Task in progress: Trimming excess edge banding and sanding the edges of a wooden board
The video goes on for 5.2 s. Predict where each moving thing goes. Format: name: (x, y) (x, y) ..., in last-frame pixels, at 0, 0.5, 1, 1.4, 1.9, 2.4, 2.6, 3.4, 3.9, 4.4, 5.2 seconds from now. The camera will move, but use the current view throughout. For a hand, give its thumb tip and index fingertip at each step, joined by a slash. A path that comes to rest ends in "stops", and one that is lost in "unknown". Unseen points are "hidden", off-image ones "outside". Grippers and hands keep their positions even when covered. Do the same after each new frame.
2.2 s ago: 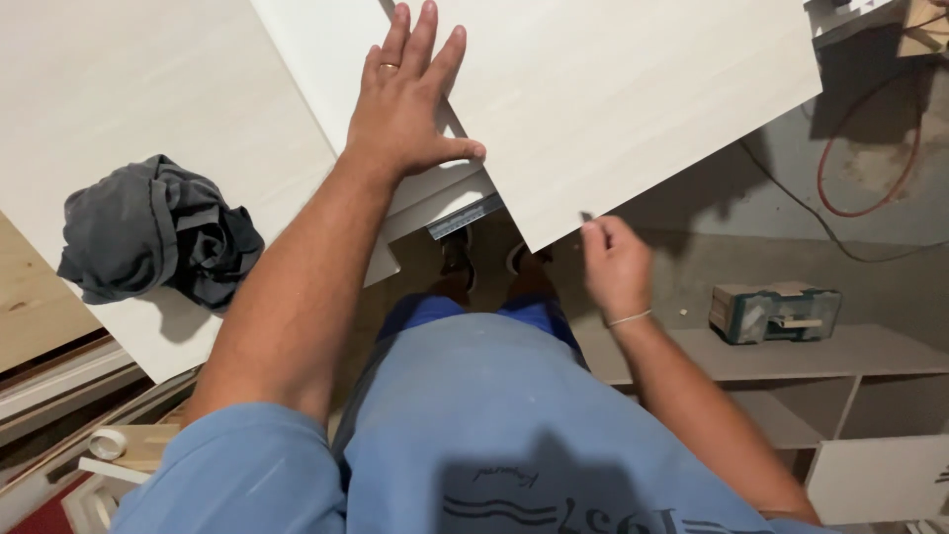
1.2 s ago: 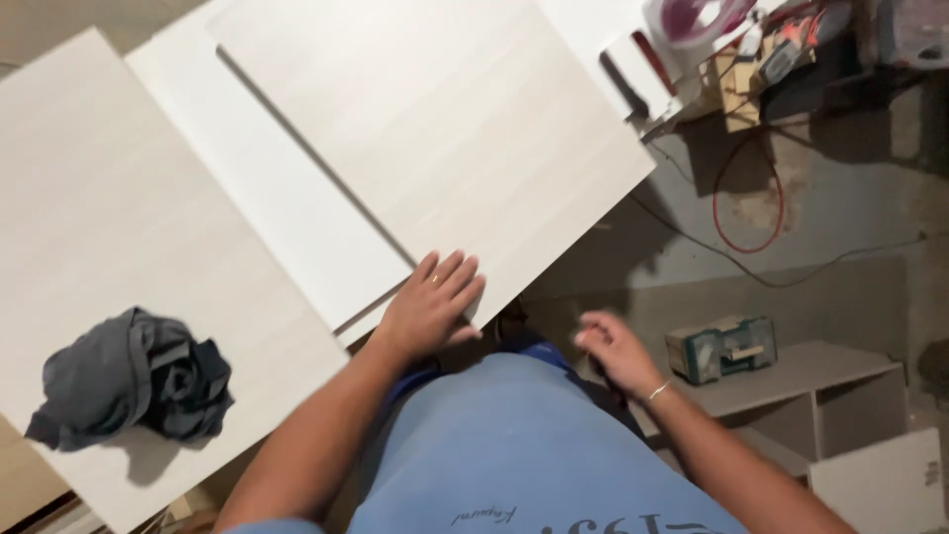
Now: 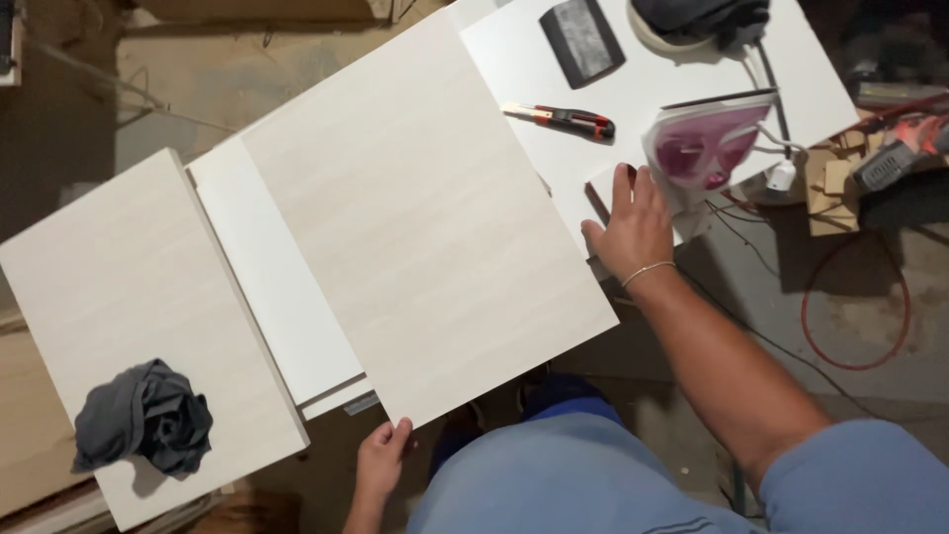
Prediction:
light wood-grain board: (430, 223) (433, 223) (434, 226) (434, 226) (439, 235) (438, 232) (441, 230) (439, 237) (443, 240) (433, 246) (435, 244)
white sanding block with dark sandpaper: (611, 193) (639, 254) (487, 425) (428, 473) (459, 407) (495, 389) (426, 424) (549, 361) (423, 425) (455, 411) (438, 416)
left hand: (407, 420)/(396, 451) (411, 411)/(383, 431) (483, 438)/(486, 410) (428, 459)/(431, 445) (479, 301)/(484, 232) (476, 300)/(480, 226) (477, 299)/(482, 226) (478, 302)/(482, 228) stops
right hand: (587, 225)/(625, 167) (651, 240)/(641, 225) (477, 454)/(494, 412) (414, 485)/(447, 461) (440, 409)/(472, 399) (484, 385)/(515, 371) (415, 418)/(443, 415) (547, 347)/(565, 358) (414, 414)/(448, 411) (447, 400)/(478, 398) (429, 400)/(464, 398)

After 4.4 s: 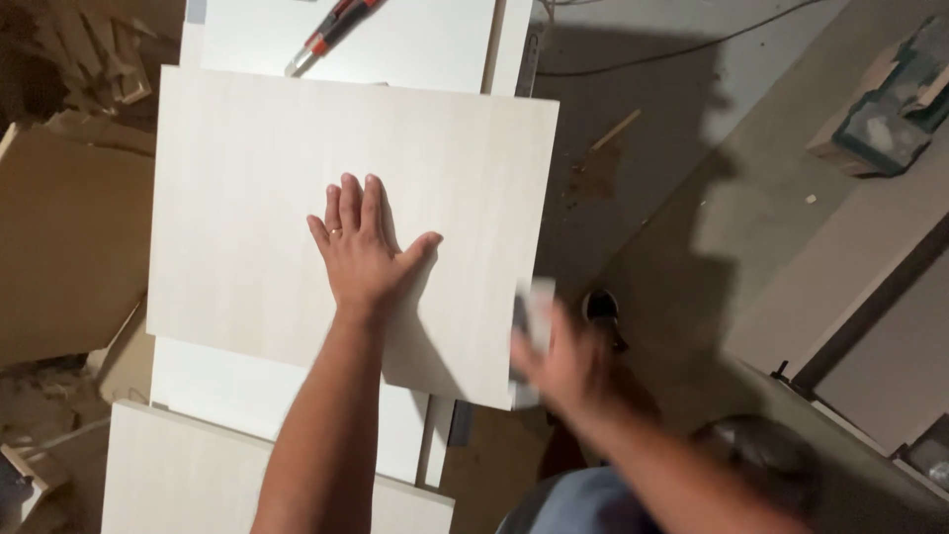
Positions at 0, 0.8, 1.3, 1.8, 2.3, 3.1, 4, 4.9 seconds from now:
white sanding block with dark sandpaper: (531, 338) (521, 357) (514, 362) (555, 160) (554, 177) (571, 109) (669, 134) (641, 153)
left hand: (435, 236)/(370, 177) (438, 241)/(376, 178) (438, 237)/(374, 175) (433, 237)/(368, 179) (436, 237)/(371, 178) (435, 244)/(371, 182) (737, 203)/(712, 139) (559, 463)/(501, 448)
right hand: (515, 337)/(540, 308) (501, 355)/(526, 319) (508, 361)/(528, 332) (541, 147)/(570, 106) (547, 161)/(571, 126) (552, 95)/(585, 59) (662, 119)/(652, 110) (637, 144)/(605, 132)

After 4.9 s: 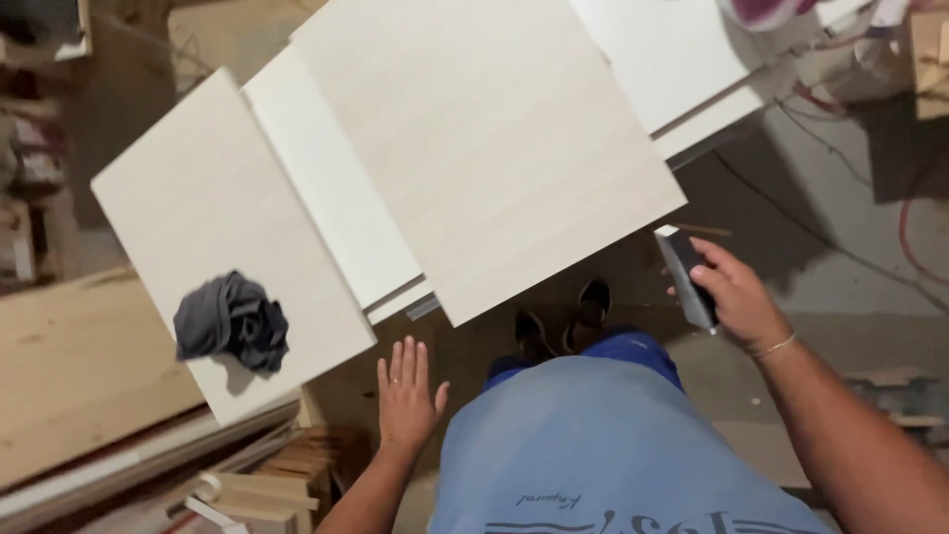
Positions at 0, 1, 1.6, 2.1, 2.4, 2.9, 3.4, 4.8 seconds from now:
light wood-grain board: (486, 141) (486, 141) (486, 141) (486, 141) (486, 141) (486, 141) (474, 110) (486, 123)
white sanding block with dark sandpaper: (688, 277) (564, 314) (654, 269) (675, 258) (661, 260) (667, 280) (687, 103) (679, 63)
left hand: (446, 386)/(423, 345) (575, 354)/(561, 299) (693, 285)/(669, 254) (717, 262)/(700, 242) (691, 264)/(644, 209) (689, 272)/(672, 226) (659, 224)/(651, 179) (431, 240)/(415, 246)
right hand: (692, 270)/(684, 242) (578, 351)/(570, 312) (691, 299)/(687, 266) (717, 269)/(708, 233) (715, 273)/(701, 241) (696, 284)/(683, 254) (702, 121)/(716, 89) (598, 243)/(596, 255)

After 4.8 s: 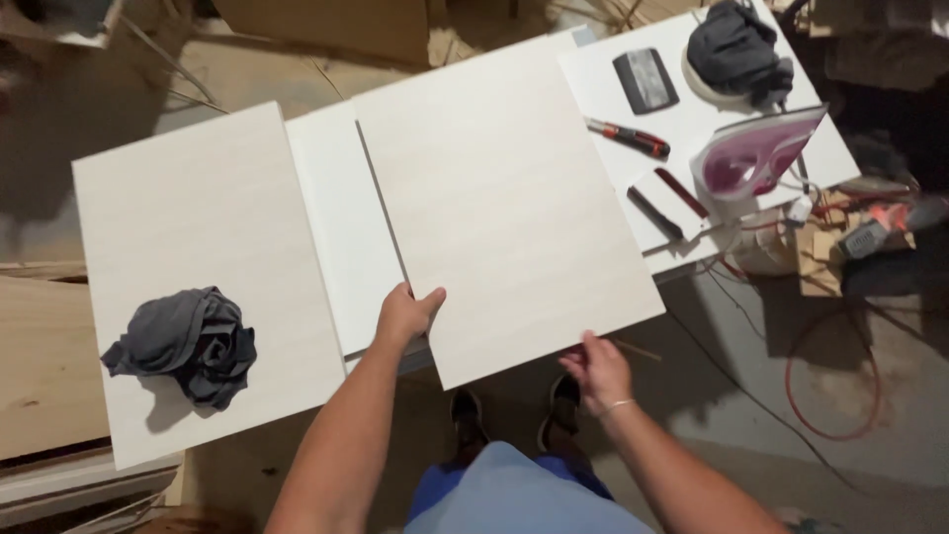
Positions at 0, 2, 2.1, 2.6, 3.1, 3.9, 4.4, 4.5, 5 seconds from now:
light wood-grain board: (507, 208) (501, 233) (504, 238) (514, 234) (458, 207) (437, 226) (489, 248) (486, 250) (513, 256)
left hand: (445, 294)/(421, 297) (424, 340)/(420, 353) (425, 340)/(420, 352) (415, 270)/(422, 296) (344, 280)/(366, 282) (231, 307)/(241, 276) (314, 323)/(326, 312) (316, 326)/(328, 320) (270, 329)/(286, 352)
right hand: (587, 332)/(582, 343) (583, 137)/(583, 147) (583, 135)/(584, 149) (589, 125)/(604, 143) (609, 185)/(596, 167) (508, 252)/(550, 213) (526, 258)/(554, 229) (524, 258)/(549, 227) (515, 258)/(543, 229)

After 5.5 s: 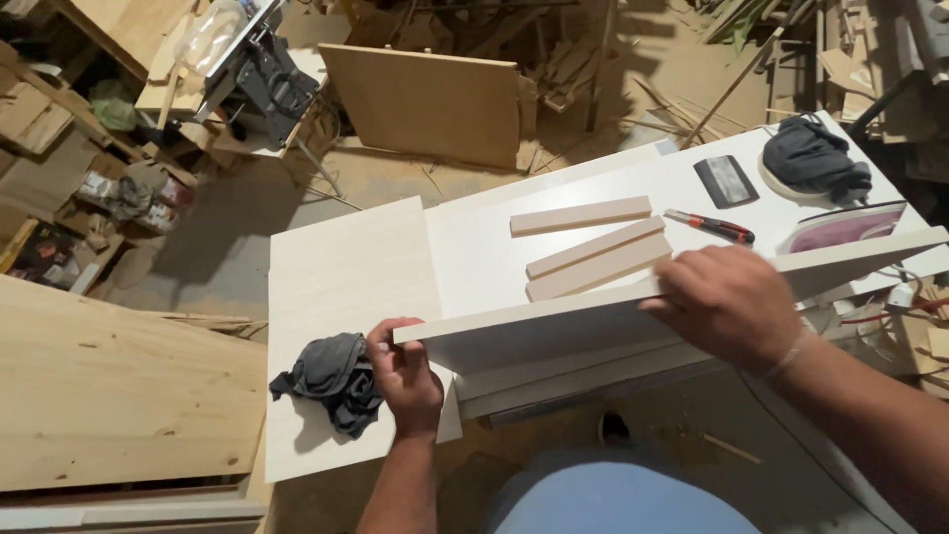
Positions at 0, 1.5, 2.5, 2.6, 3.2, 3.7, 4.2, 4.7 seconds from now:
light wood-grain board: (638, 314) (808, 231) (831, 225) (850, 215) (916, 194) (871, 251) (832, 295) (770, 292)
white sanding block with dark sandpaper: hidden (736, 285) (735, 288) (723, 285) (700, 300) (710, 283) (735, 280) (829, 229)
left hand: (409, 345)/(406, 324) (916, 257)/(827, 253) outside/(887, 220) outside/(903, 222) outside/(898, 223) outside/(882, 234) outside/(884, 246) outside/(846, 247)
right hand: (641, 309)/(669, 291) (775, 305)/(777, 263) (776, 295)/(771, 284) (768, 291)/(758, 283) (734, 305)/(735, 286) (752, 287)/(742, 276) (782, 292)/(757, 272) (886, 242)/(860, 197)

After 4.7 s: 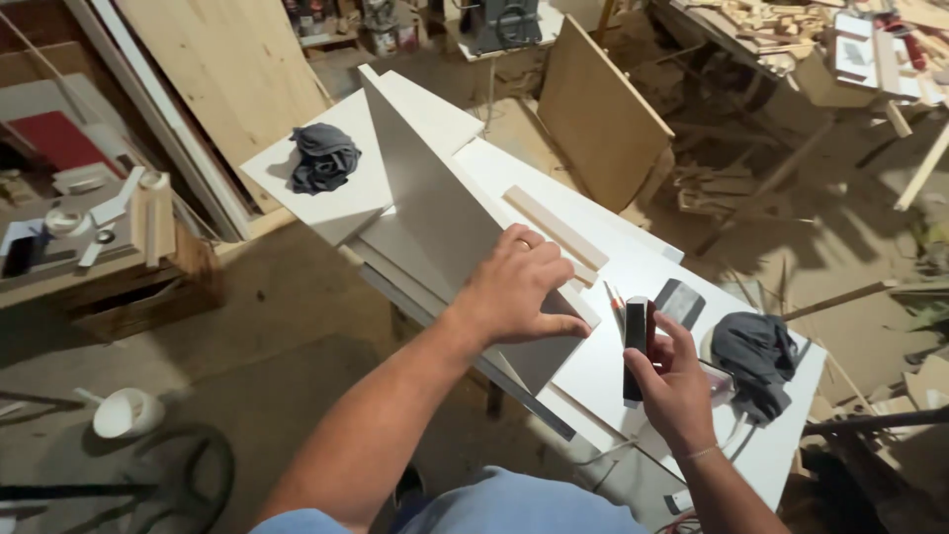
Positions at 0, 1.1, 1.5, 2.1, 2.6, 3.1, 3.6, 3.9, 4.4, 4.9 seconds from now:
light wood-grain board: (460, 223) (458, 213) (482, 206) (517, 208) (532, 226) (531, 223) (542, 224) stops
white sanding block with dark sandpaper: (639, 347) (630, 353) (611, 319) (627, 301) (610, 387) (628, 385) (642, 375) (644, 331) (633, 305) (628, 301)
left hand: (590, 337)/(561, 284) (593, 318)/(571, 281) (598, 311)/(572, 281) (592, 327)/(575, 278) (602, 348)/(581, 294) (579, 315)/(553, 281) (587, 296)/(549, 252) stops
right hand: (629, 354)/(654, 317) (618, 369)/(649, 336) (596, 346)/(628, 317) (609, 332)/(637, 306) (597, 409)/(619, 381) (612, 401)/(638, 373) (628, 391)/(653, 365) (632, 353)/(654, 326) (624, 332)/(644, 310) (622, 330)/(639, 312)

